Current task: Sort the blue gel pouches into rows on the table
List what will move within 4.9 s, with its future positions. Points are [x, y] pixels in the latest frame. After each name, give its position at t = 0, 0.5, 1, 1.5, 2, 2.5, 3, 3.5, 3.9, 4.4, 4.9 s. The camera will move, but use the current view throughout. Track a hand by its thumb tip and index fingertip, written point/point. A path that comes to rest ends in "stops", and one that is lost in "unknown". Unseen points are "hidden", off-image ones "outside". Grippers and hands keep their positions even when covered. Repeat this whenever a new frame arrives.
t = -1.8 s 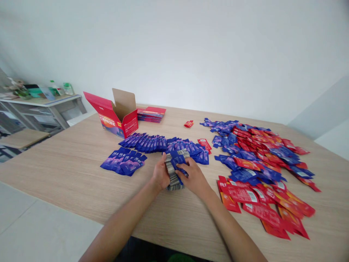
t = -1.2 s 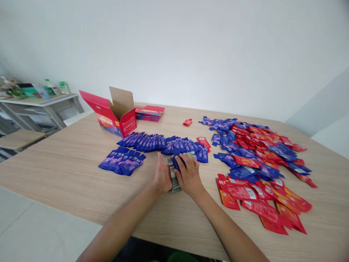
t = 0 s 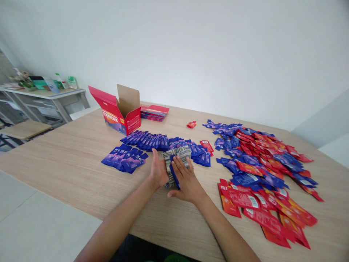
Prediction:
grey striped cloth: [174, 164] [177, 167] [178, 169] [174, 163] [186, 176] [181, 176] [174, 164] [176, 163] [177, 161] [172, 166] [176, 171]
blue gel pouch: [175, 172] [177, 171] [177, 173] [175, 177] [183, 169] [185, 162] [172, 158] [165, 161] [168, 162] [177, 159] [179, 160]
left hand: [155, 149]/[180, 151] [162, 151]/[184, 152] [163, 153]/[186, 154] [153, 149]/[178, 151] [169, 157]/[190, 162] [166, 156]/[189, 161] [152, 151]/[175, 150] unknown
right hand: [166, 194]/[170, 163] [166, 189]/[173, 160] [166, 187]/[173, 160] [164, 197]/[169, 164] [172, 179]/[181, 156] [181, 173]/[187, 160] [175, 172]/[174, 162] [174, 175]/[168, 166] [174, 178]/[169, 173] [187, 166]/[182, 158] [179, 166]/[183, 158]

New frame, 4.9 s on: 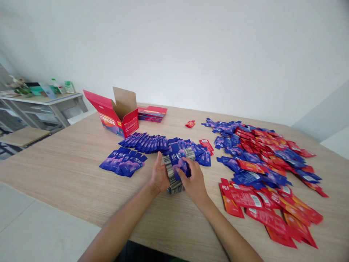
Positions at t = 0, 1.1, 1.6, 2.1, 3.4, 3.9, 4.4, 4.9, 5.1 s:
grey striped cloth: [176, 173] [173, 169] [177, 171] [183, 176] [173, 166] [179, 167] [184, 184] [191, 187] [191, 186]
blue gel pouch: [178, 162] [177, 165] [177, 163] [178, 164] [176, 178] [178, 174] [191, 163] [197, 165] [196, 166]
left hand: [162, 152]/[181, 155] [152, 151]/[177, 152] [160, 154]/[184, 158] [165, 158]/[187, 164] [153, 152]/[180, 154] [158, 153]/[184, 157] [173, 160]/[197, 170] [173, 161]/[197, 175] [172, 159]/[195, 172]
right hand: [178, 168]/[182, 159] [178, 172]/[179, 163] [175, 174]/[176, 161] [176, 172]/[177, 162] [168, 188]/[170, 163] [167, 185]/[173, 160] [185, 166]/[191, 150] [193, 157]/[201, 147] [191, 158]/[206, 147]

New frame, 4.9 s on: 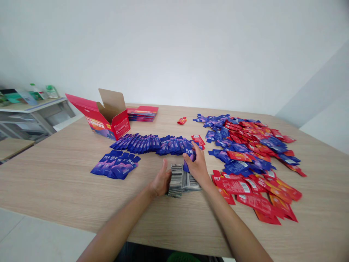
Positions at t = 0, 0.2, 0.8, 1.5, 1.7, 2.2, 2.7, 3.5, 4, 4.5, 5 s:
blue gel pouch: [189, 160] [188, 161] [204, 158] [192, 161] [188, 161] [188, 160] [187, 160] [186, 156] [192, 152] [196, 151] [203, 165]
left hand: [165, 158]/[189, 170] [164, 157]/[188, 167] [177, 164]/[187, 173] [183, 171]/[182, 169] [185, 173]/[181, 175] [184, 172]/[180, 174] [186, 171]/[179, 174] [183, 168]/[178, 172] [180, 165]/[178, 170] [184, 176]/[180, 177] [179, 166]/[178, 169]
right hand: [184, 153]/[192, 142] [182, 154]/[197, 142] [203, 145]/[208, 144] [195, 150]/[198, 150] [192, 152]/[199, 150] [192, 152]/[201, 149] [192, 153]/[201, 149] [191, 155]/[198, 146] [199, 148]/[198, 151] [204, 146]/[203, 147] [201, 149]/[203, 155]

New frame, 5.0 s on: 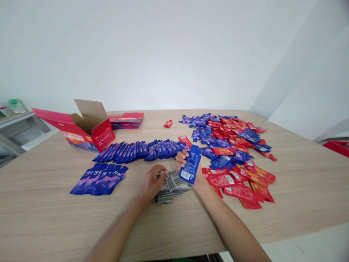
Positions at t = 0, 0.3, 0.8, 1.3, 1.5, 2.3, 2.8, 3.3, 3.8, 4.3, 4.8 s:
blue gel pouch: [190, 165] [187, 169] [188, 168] [188, 167] [188, 167] [151, 161] [120, 166] [119, 172] [120, 179] [122, 180] [114, 179]
bunch of overlapping blue gel pouches: [99, 179] [99, 179] [99, 179] [99, 179] [99, 179] [99, 179] [99, 179] [99, 179] [99, 179] [88, 181] [85, 184]
left hand: [167, 170]/[167, 173] [169, 173]/[169, 176] [166, 170]/[165, 174] [167, 170]/[166, 175] [168, 170]/[166, 176] [151, 161]/[151, 163] [120, 164]/[116, 161] [117, 166]/[119, 171] [118, 174]/[115, 175] [129, 170]/[112, 164] [122, 173]/[105, 170]
right hand: [186, 150]/[188, 156] [181, 153]/[181, 157] [182, 152]/[179, 155] [183, 151]/[183, 156] [183, 151]/[184, 156] [184, 148]/[183, 150] [199, 156]/[203, 153] [201, 158]/[207, 155] [201, 159]/[206, 156] [198, 161]/[201, 156] [196, 161]/[201, 155]

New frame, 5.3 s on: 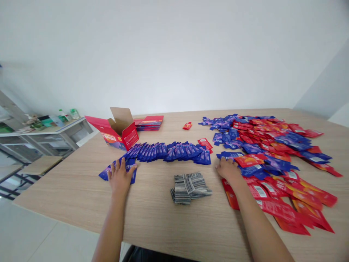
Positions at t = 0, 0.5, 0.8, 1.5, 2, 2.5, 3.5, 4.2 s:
grey striped cloth: [190, 187] [190, 187] [190, 187] [190, 187] [190, 187] [190, 187] [188, 180] [183, 182]
blue gel pouch: [229, 156] [229, 156] [229, 156] [229, 156] [229, 156] [228, 156] [214, 148] [182, 161]
bunch of overlapping blue gel pouches: [115, 171] [121, 173] [124, 172] [120, 172] stops
left hand: [132, 165]/[121, 159] [118, 169]/[107, 168] [131, 176]/[110, 168] [139, 183]/[132, 166] [141, 179]/[134, 166] [174, 191]/[173, 179] [184, 165]/[182, 167] [181, 164]/[185, 162]
right hand: [217, 166]/[222, 161] [217, 166]/[223, 160] [217, 165]/[223, 161] [217, 165]/[223, 161] [219, 163]/[224, 161] [220, 165]/[224, 156] [219, 145]/[218, 152] [191, 159]/[191, 156]

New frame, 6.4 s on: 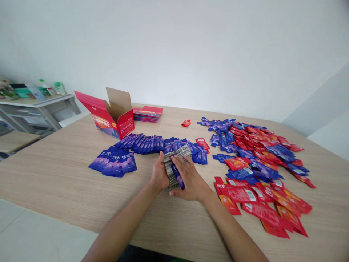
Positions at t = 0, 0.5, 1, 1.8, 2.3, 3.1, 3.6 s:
blue gel pouch: [178, 175] [176, 175] [179, 173] [179, 170] [181, 170] [184, 184] [177, 188]
left hand: [163, 151]/[178, 154] [161, 150]/[177, 150] [171, 154]/[182, 158] [169, 154]/[181, 156] [163, 152]/[178, 154] stops
right hand: [168, 196]/[172, 158] [172, 182]/[173, 161] [174, 180]/[176, 157] [173, 177]/[176, 157] [177, 174]/[172, 160] [181, 166]/[179, 159] [173, 177]/[166, 168]

